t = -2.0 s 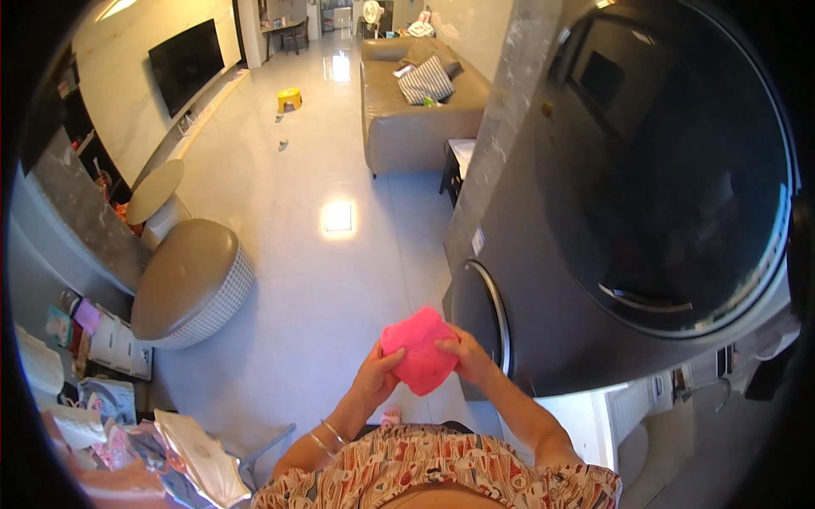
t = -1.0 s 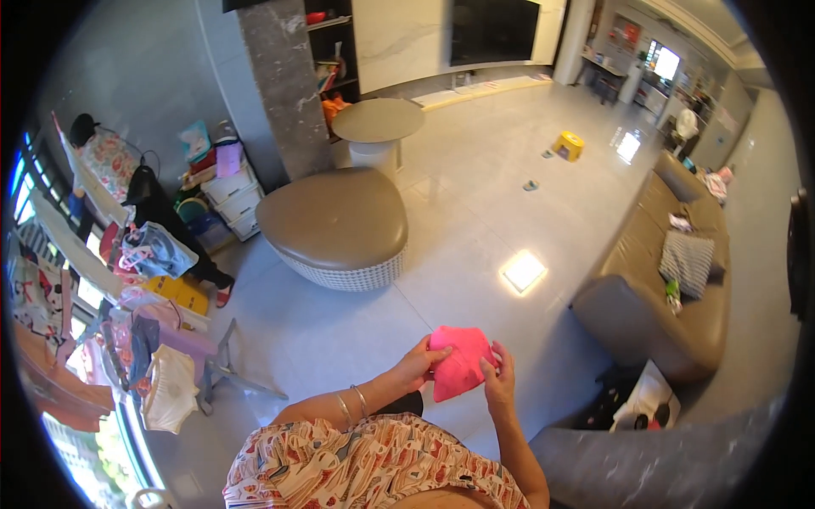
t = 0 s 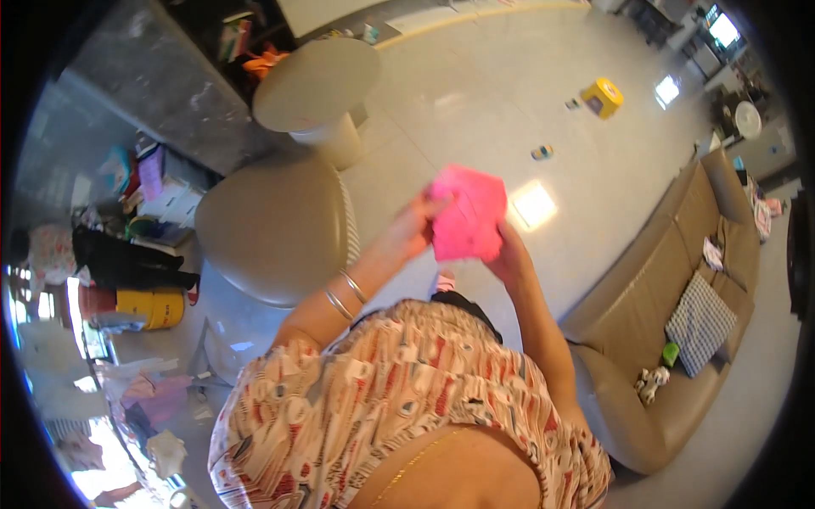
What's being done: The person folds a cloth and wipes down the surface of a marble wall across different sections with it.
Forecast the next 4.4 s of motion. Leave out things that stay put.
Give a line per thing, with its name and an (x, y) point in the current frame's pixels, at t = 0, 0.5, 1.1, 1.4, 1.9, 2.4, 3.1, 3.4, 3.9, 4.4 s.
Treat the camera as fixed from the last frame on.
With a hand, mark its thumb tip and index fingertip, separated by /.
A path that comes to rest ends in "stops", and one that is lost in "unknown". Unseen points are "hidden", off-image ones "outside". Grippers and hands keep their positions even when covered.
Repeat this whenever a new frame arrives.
pink cloth: (467, 214) (434, 65) (439, 12) outside outside outside outside outside outside outside
left hand: (451, 195)/(454, 182) (411, 60)/(422, 64) (431, 13)/(427, 9) outside outside outside outside outside unknown
right hand: (498, 216)/(471, 206) (458, 58)/(444, 54) (442, 2)/outside outside outside unknown

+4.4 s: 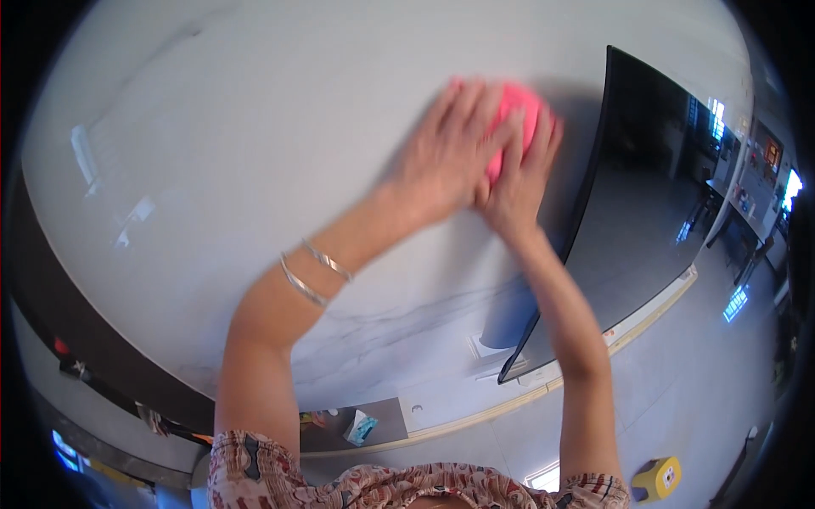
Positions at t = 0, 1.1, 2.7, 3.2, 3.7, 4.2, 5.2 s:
pink cloth: (507, 127) hidden hidden (486, 315) (346, 324) (189, 316) (374, 351)
left hand: (480, 169)/(514, 115) (88, 200)/(45, 190) (479, 128)/(508, 82) (470, 336)/(493, 323) (341, 240)/(331, 183) (220, 330)/(164, 325) (400, 366)/(361, 357)
right hand: (464, 165)/(512, 112) (76, 202)/(47, 188) (476, 146)/(524, 99) (451, 331)/(478, 309) (344, 228)/(336, 185) (193, 334)/(160, 324) (385, 365)/(358, 354)

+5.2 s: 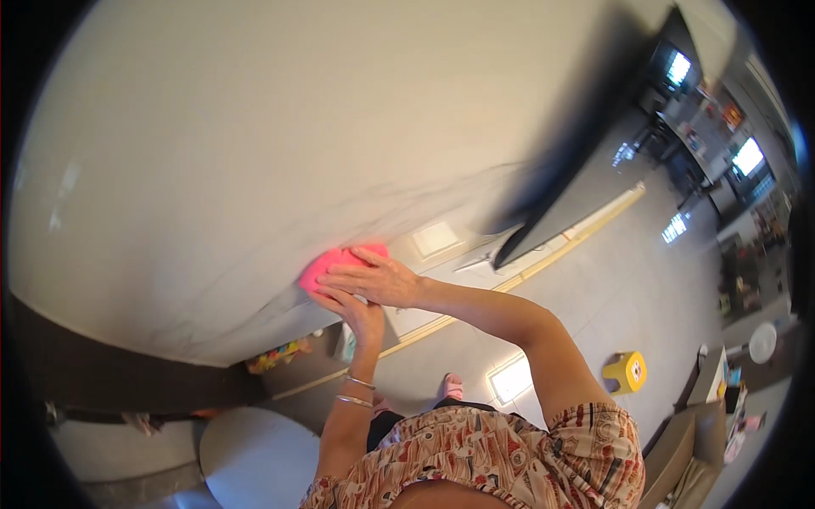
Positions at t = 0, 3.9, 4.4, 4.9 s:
pink cloth: (341, 268) hidden hidden (502, 122)
right hand: (360, 288)/(325, 279) (482, 138)/(551, 109) (475, 137)/(550, 108) (476, 150)/(536, 117)

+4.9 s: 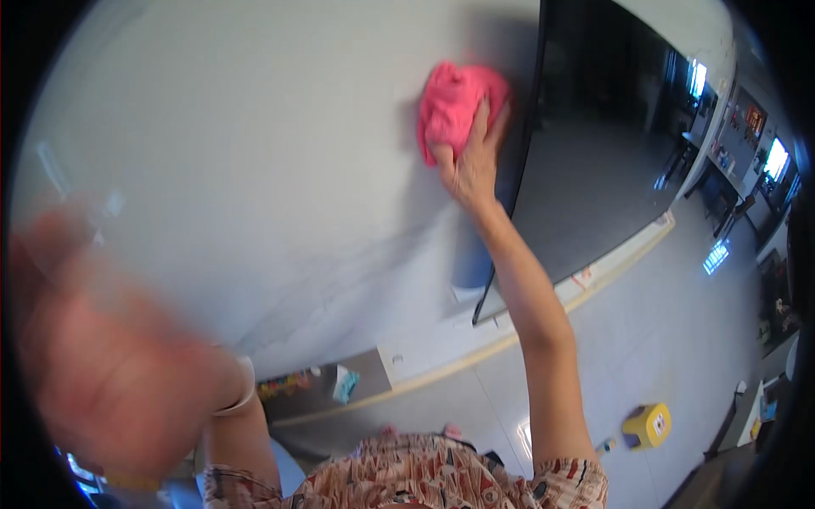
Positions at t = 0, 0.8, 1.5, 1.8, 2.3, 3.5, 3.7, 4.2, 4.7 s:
pink cloth: (460, 111) outside (45, 178) (64, 239) (174, 2) (247, 146) (264, 172) (326, 310) (223, 106)
right hand: (442, 144)/(492, 99) (359, 16)/outside (66, 206)/(45, 187) (77, 267)/(64, 261) (159, 61)/outside (335, 95)/(357, 15) (270, 218)/(237, 199) (337, 324)/(310, 319) (233, 119)/(173, 73)

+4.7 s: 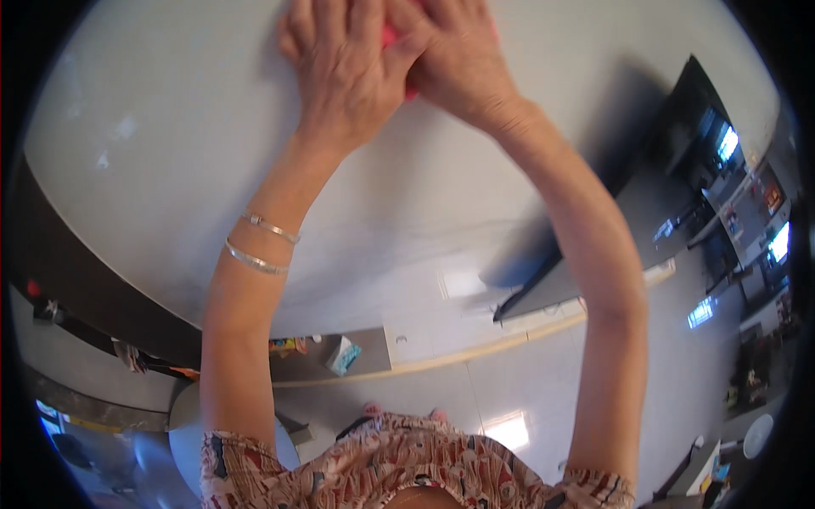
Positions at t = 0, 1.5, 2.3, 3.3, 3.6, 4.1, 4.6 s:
pink cloth: (407, 32) hidden hidden hidden hidden hidden outside

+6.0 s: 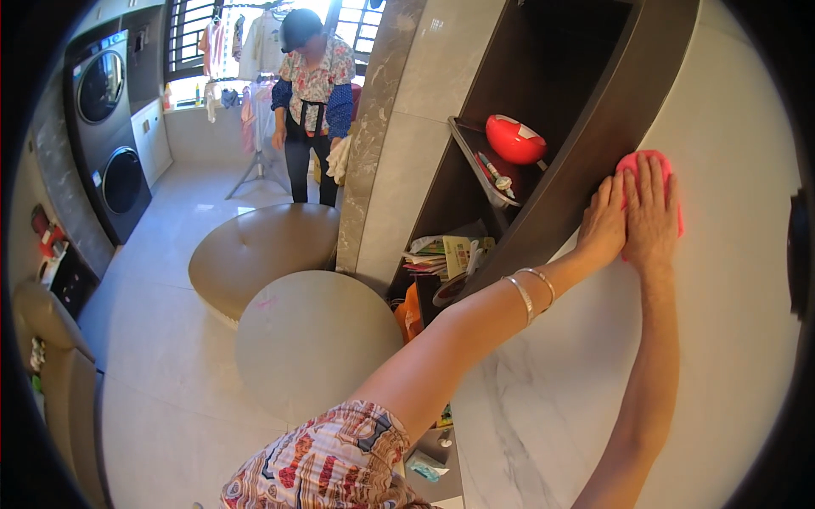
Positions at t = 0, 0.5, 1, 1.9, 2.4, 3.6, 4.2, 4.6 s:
pink cloth: (648, 197) (559, 340) (756, 353) (688, 314) (681, 214) hidden hidden hidden
left hand: (629, 213)/(617, 173) (549, 367)/(540, 329) (739, 393)/(759, 335) (666, 345)/(675, 293) (669, 240)/(664, 188) unknown
right hand: (633, 221)/(632, 171) (545, 365)/(549, 334) (743, 389)/(767, 350) (668, 345)/(688, 301) (672, 235)/(680, 192) unknown

